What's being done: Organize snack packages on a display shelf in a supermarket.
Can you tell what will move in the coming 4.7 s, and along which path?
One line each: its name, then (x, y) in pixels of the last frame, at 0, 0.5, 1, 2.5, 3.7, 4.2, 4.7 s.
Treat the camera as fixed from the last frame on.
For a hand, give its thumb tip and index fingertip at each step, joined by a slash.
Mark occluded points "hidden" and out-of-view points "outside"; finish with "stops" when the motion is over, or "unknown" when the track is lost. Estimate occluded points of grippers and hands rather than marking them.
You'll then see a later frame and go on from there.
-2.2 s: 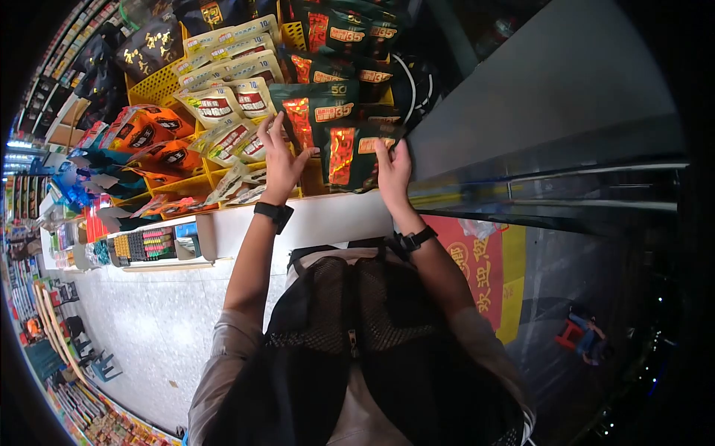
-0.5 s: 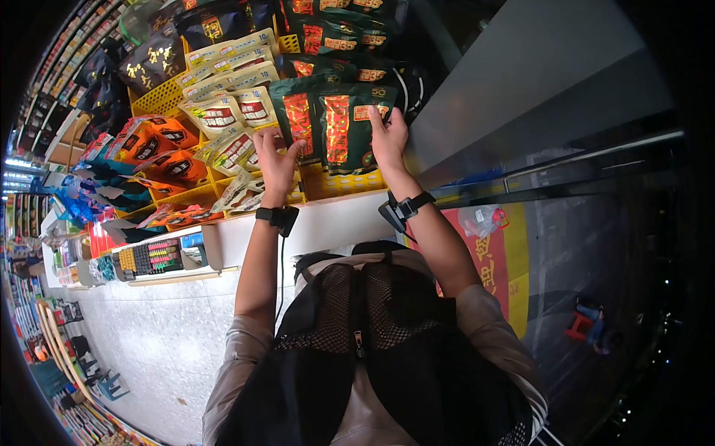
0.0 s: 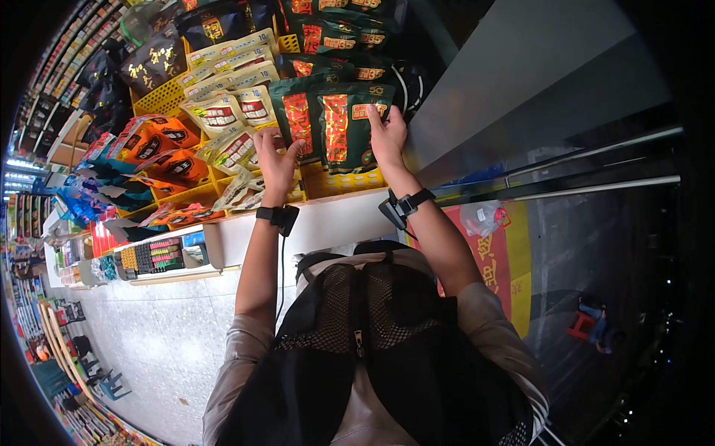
green snack pouch with red label: (353, 126) (353, 158) (329, 169) stops
green snack pouch with red label: (296, 115) (319, 113) (321, 112) (330, 123) (307, 121) (300, 122) (284, 110)
green snack pouch with red label: (371, 117) (371, 117) (371, 117) hidden (335, 112) (347, 94) (345, 130)
left hand: (303, 140)/(281, 130) (308, 144)/(284, 129) (308, 142)/(285, 119) (309, 157)/(297, 149) (307, 140)/(298, 119) (308, 144)/(300, 119) (331, 180)/(332, 169)
right hand: (368, 105)/(374, 112) (368, 148)/(380, 147) (364, 145)/(371, 133) (351, 122)/(356, 110) (359, 110)/(356, 89) (381, 82)/(378, 75) (393, 117)/(391, 108)

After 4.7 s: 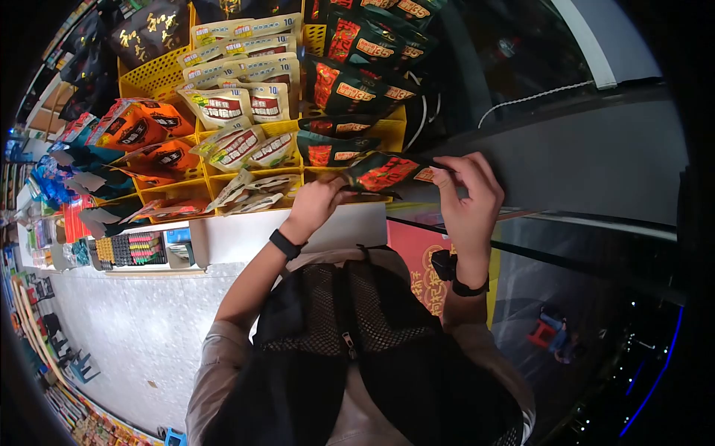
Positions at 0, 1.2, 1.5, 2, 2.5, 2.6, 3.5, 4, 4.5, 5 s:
green snack pouch with red label: (337, 152) (337, 152) (339, 143) (344, 153) (357, 151) (369, 147) stops
green snack pouch with red label: (391, 173) (373, 189) (373, 189) (373, 189) (373, 189) hidden hidden hidden hidden hidden
green snack pouch with red label: (335, 126) (375, 141) (368, 148) (370, 124) (341, 129) stops
green snack pouch with red label: (342, 89) (342, 89) (342, 89) (342, 89) (342, 89) (342, 89) (349, 92) (355, 85) (362, 98) (357, 101)
green snack pouch with red label: (393, 93) (393, 93) (393, 93) (393, 93) (393, 93) (393, 93) (397, 83) (399, 77) (376, 65) (355, 69)
left hand: (340, 195)/(342, 183) (299, 172)/(295, 165) (321, 122)/(320, 105) (293, 150)/(297, 144) (307, 152)/(321, 134) (327, 147)/(344, 127) (326, 68)/(324, 52) (339, 52)/(320, 52) (337, 71)/(336, 69) (318, 96)/(329, 85)
right hand: (440, 168)/(442, 160) (401, 133)/(404, 130) (386, 140)/(391, 125) (382, 125)/(388, 120) (382, 137)/(375, 116) (387, 143)/(391, 134) (399, 79)/(403, 70) (411, 53)/(423, 47) (406, 59)/(414, 60) (401, 55)/(396, 55)

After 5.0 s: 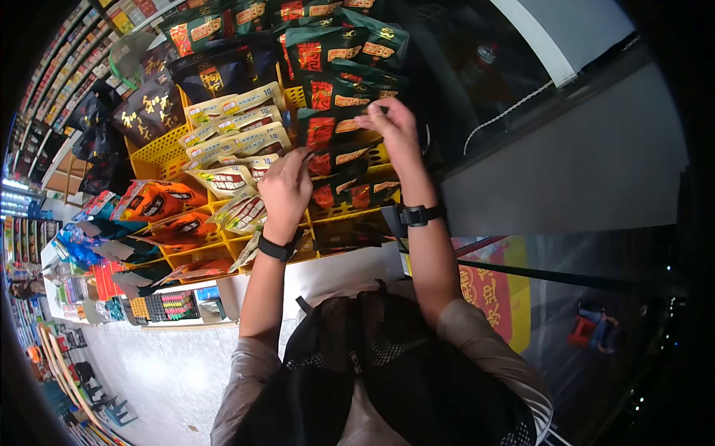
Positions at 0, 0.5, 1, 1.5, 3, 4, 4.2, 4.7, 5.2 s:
green snack pouch with red label: (340, 161) (344, 164) (335, 166) (368, 134) (367, 140) stops
green snack pouch with red label: (334, 128) (331, 142) (326, 134) (320, 146) stops
green snack pouch with red label: (336, 96) (336, 96) (336, 96) (336, 96) (322, 108) (355, 92) (354, 92) (355, 99) (350, 95)
green snack pouch with red label: hidden hidden hidden hidden (336, 81) (316, 90) (320, 87) (313, 96) (306, 102)
left hand: (304, 163)/(311, 152) (308, 164)/(313, 156) (300, 172)/(302, 164) (307, 126)/(301, 111) (296, 94)/(290, 94) (301, 73)/(292, 69) (315, 88)/(302, 78) (295, 96)/(283, 88) (280, 118)/(263, 109)
right hand: (371, 105)/(368, 106) (361, 116)/(359, 121) (380, 107)/(373, 100) (407, 122)/(408, 127) (358, 74)/(363, 68) (387, 76)/(386, 67) (385, 74)/(384, 66) (379, 88)/(378, 78) (351, 32)/(349, 17)

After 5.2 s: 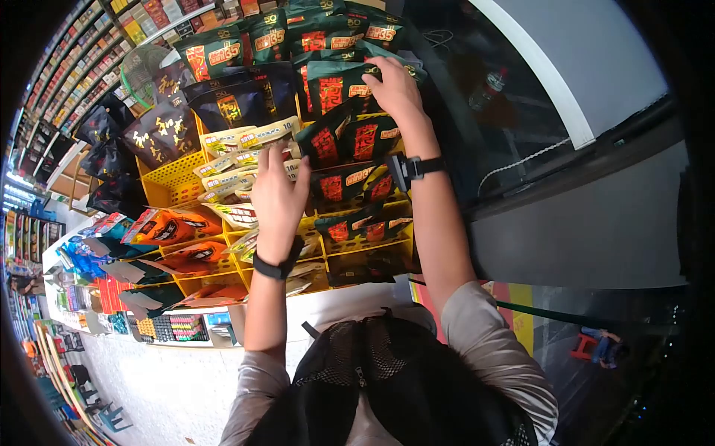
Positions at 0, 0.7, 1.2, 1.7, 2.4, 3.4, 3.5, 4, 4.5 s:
green snack pouch with red label: (344, 87) (458, 46) (458, 42) (323, 79) (333, 64) hidden hidden hidden hidden
green snack pouch with red label: hidden (328, 82) (335, 78) (219, 123) (291, 89) (240, 156) (241, 155) (317, 89) (436, 54)
green snack pouch with red label: (398, 83) (398, 83) (398, 83) (398, 83) (396, 66) (338, 67) (327, 74) (338, 96) (338, 96)
left hand: (304, 159)/(286, 149) (289, 97)/(287, 80) (312, 73)/(296, 63) (186, 146)/(176, 161) (260, 103)/(246, 111) (204, 185)/(193, 185) (204, 183)/(193, 183) (274, 105)/(267, 92) (321, 117)/(322, 107)
right hand: (373, 69)/(372, 53) (515, 76)/(518, 73) (514, 79)/(518, 81) (343, 60)/(346, 54) (426, 63)/(433, 65) (374, 40)/(375, 39) (359, 52)/(360, 51) (347, 113)/(357, 50) (452, 65)/(453, 67)

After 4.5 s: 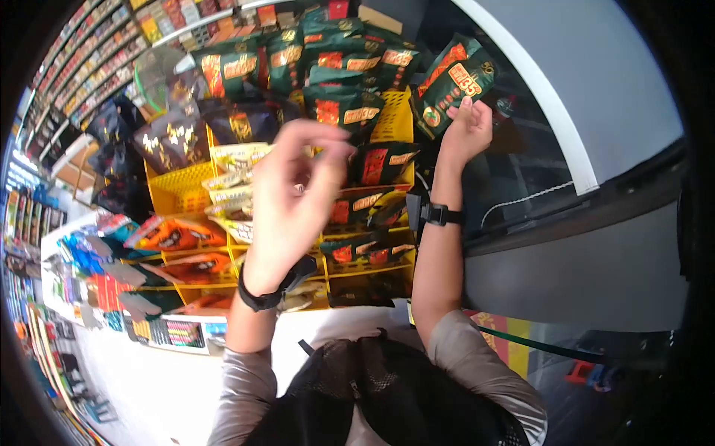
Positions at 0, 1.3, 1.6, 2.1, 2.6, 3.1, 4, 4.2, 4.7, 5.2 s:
green snack pouch with red label: (451, 85) (407, 92) (406, 97) (402, 109) (398, 107) hidden hidden (401, 109) stops
green snack pouch with red label: (228, 69) (228, 69) (228, 69) (228, 69) (228, 69) (228, 69) (246, 36) (249, 21) (340, 47) (345, 38)
green snack pouch with red label: (343, 60) (343, 60) (343, 60) (343, 60) (343, 60) (342, 58) (338, 55) (387, 3) (450, 32) (452, 36)
left hand: (336, 152)/(338, 141) (337, 108)/(331, 88) (333, 107)/(329, 88) (334, 106)/(328, 87) (328, 112)/(323, 93) (251, 211)/(248, 203) (251, 60)/(236, 61) (263, 39)/(252, 41) (331, 57)/(322, 47) (337, 25)/(323, 22)
right hand: (466, 97)/(466, 99) (420, 102)/(422, 99) (404, 100)/(409, 92) (396, 116)/(400, 116) (409, 84)/(408, 77) (361, 57)/(370, 50) (346, 64)/(356, 50) (402, 18)/(415, 19) (460, 57)/(465, 59) (462, 61)/(473, 61)

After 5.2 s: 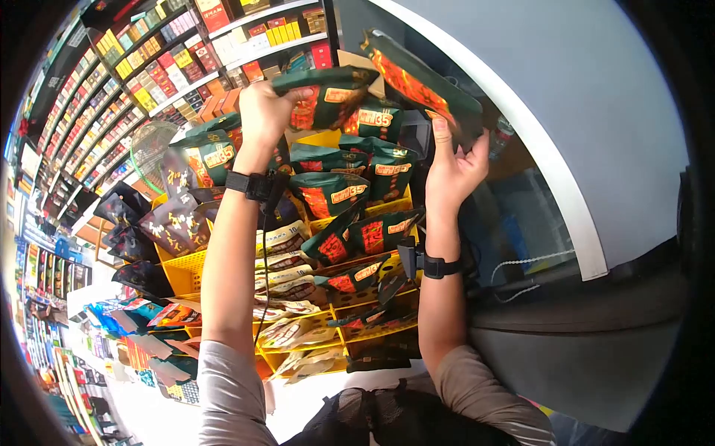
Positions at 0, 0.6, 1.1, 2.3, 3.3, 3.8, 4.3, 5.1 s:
green snack pouch with red label: (322, 99) (315, 115) (317, 121) hidden hidden hidden hidden hidden
green snack pouch with red label: (422, 89) (416, 94) (380, 114) (328, 129) (306, 128) stops
dark navy pouch with gold label: (235, 211) (235, 211) (235, 211) (235, 211) (235, 211) (217, 215) (252, 175) (223, 214)
dark navy pouch with gold label: hidden hidden hidden hidden hidden hidden (227, 216) (157, 245)
dark navy pouch with gold label: hidden hidden hidden (269, 212) (269, 212) (269, 212) (269, 212) (252, 207)
left hand: (303, 94)/(289, 93) (300, 112)/(292, 99) (300, 124)/(287, 115) (191, 334)/(197, 328) (189, 372)/(195, 371) (190, 339)/(194, 338) (210, 210)/(204, 193) (131, 247)/(128, 249)
right hand: (439, 118)/(454, 111) (432, 125)/(450, 115) (399, 118)/(410, 108) (343, 123)/(357, 97) (226, 217)/(218, 190) (224, 201)/(231, 189) (301, 184)/(308, 180) (251, 188)/(254, 153)

